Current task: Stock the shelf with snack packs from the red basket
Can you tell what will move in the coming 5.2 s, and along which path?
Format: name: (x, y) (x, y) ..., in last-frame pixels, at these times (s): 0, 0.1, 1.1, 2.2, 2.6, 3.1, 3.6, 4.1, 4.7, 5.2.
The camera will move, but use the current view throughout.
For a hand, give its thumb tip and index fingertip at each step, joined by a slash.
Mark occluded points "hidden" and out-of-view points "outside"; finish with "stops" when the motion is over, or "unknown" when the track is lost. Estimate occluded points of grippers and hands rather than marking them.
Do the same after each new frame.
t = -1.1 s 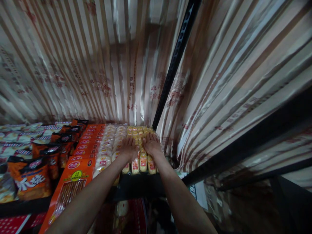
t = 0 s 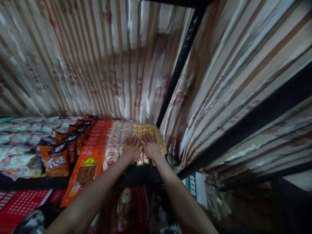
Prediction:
left hand: (142, 146)/(140, 139) (142, 148)/(140, 141) (147, 176)/(148, 163) (139, 176)/(139, 164) (141, 173)/(142, 162) (144, 174)/(144, 162) (145, 171)/(145, 162) (147, 173)/(147, 165) (146, 175)/(148, 169) (136, 174)/(137, 163)
right hand: (143, 142)/(144, 137) (143, 143)/(143, 140) (149, 159)/(149, 150) (144, 175)/(142, 165) (144, 174)/(141, 164) (145, 174)/(143, 163) (146, 172)/(145, 162) (151, 172)/(152, 161) (152, 173)/(152, 160) (148, 175)/(143, 162)

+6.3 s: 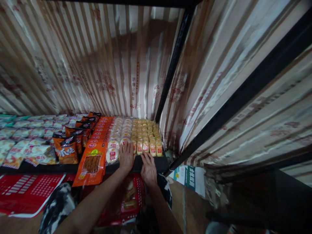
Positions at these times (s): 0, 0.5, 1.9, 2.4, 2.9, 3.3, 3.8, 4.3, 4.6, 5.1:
small yellow snack pack with red label: hidden hidden (124, 157) (131, 160) (141, 160) (145, 156) (146, 153) stops
left hand: (133, 154)/(133, 143) (135, 156)/(134, 145) (123, 165)/(123, 153) (131, 169)/(130, 158) (139, 166)/(138, 157) (142, 161)/(142, 154) (143, 157)/(142, 151) stops
right hand: (146, 165)/(140, 154) (145, 164)/(140, 154) (130, 169)/(125, 158) (137, 174)/(132, 162) (146, 171)/(142, 161) (147, 167)/(145, 159) (149, 163)/(147, 155) (150, 163)/(147, 154) (150, 163)/(148, 153) (150, 165)/(147, 154)

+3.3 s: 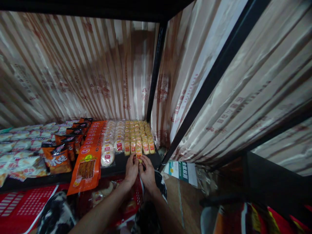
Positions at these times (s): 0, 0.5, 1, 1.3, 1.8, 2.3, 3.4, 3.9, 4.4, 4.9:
left hand: (136, 159)/(136, 153) (137, 155)/(136, 150) (138, 156)/(136, 150) (138, 156)/(136, 150) (138, 155)/(137, 150) (137, 157)/(137, 152) (138, 159)/(140, 155) (134, 177)/(139, 178) (110, 181)/(117, 174) (111, 177)/(112, 168)
right hand: (142, 164)/(139, 157) (142, 160)/(141, 153) (143, 160)/(141, 152) (144, 160)/(141, 152) (144, 162)/(140, 152) (144, 163)/(141, 153) (148, 161)/(149, 149) (146, 162)/(143, 153) (140, 166)/(135, 158) (119, 171)/(113, 163)

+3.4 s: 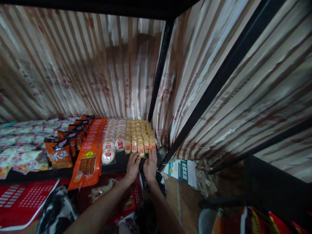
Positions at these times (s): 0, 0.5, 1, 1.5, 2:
left hand: (139, 157)/(141, 154) (134, 176)/(139, 176) (110, 179)/(117, 172) (111, 174)/(112, 165) (108, 174)/(110, 166)
right hand: (149, 160)/(150, 148) (146, 161)/(144, 152) (140, 164)/(136, 157) (119, 169)/(113, 161) (116, 170)/(110, 161)

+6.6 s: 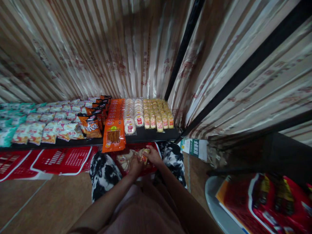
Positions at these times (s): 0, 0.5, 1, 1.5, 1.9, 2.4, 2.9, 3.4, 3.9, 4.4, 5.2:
small yellow snack pack with red label: (144, 155) (145, 152) (146, 144) (148, 139) (151, 135) (153, 130) (154, 129) stops
left hand: (142, 161)/(141, 160) (142, 157)/(143, 153) (145, 150)/(144, 147) (148, 144)/(147, 141) (149, 141)/(150, 138) (150, 135)/(151, 132) (150, 134)/(151, 129) (150, 133)/(151, 128) (150, 134)/(151, 127) (151, 134)/(151, 125) (154, 135)/(152, 126)
right hand: (144, 153)/(145, 146) (145, 148)/(147, 141) (149, 147)/(149, 144) (153, 145)/(151, 138) (156, 142)/(154, 134) (156, 137)/(156, 129) (157, 136)/(157, 127) (156, 136)/(156, 128) (156, 136)/(156, 128) (157, 136)/(156, 129) (162, 136)/(161, 128)

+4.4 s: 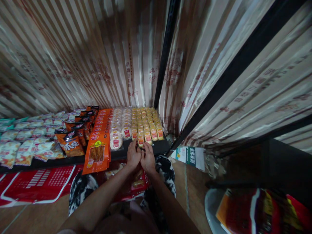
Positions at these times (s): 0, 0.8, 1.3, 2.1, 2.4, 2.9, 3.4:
left hand: (137, 149)/(137, 138) (140, 150)/(139, 139) (140, 150)/(139, 140) (141, 155)/(143, 146) stops
right hand: (143, 151)/(142, 142) (149, 151)/(147, 141) stops

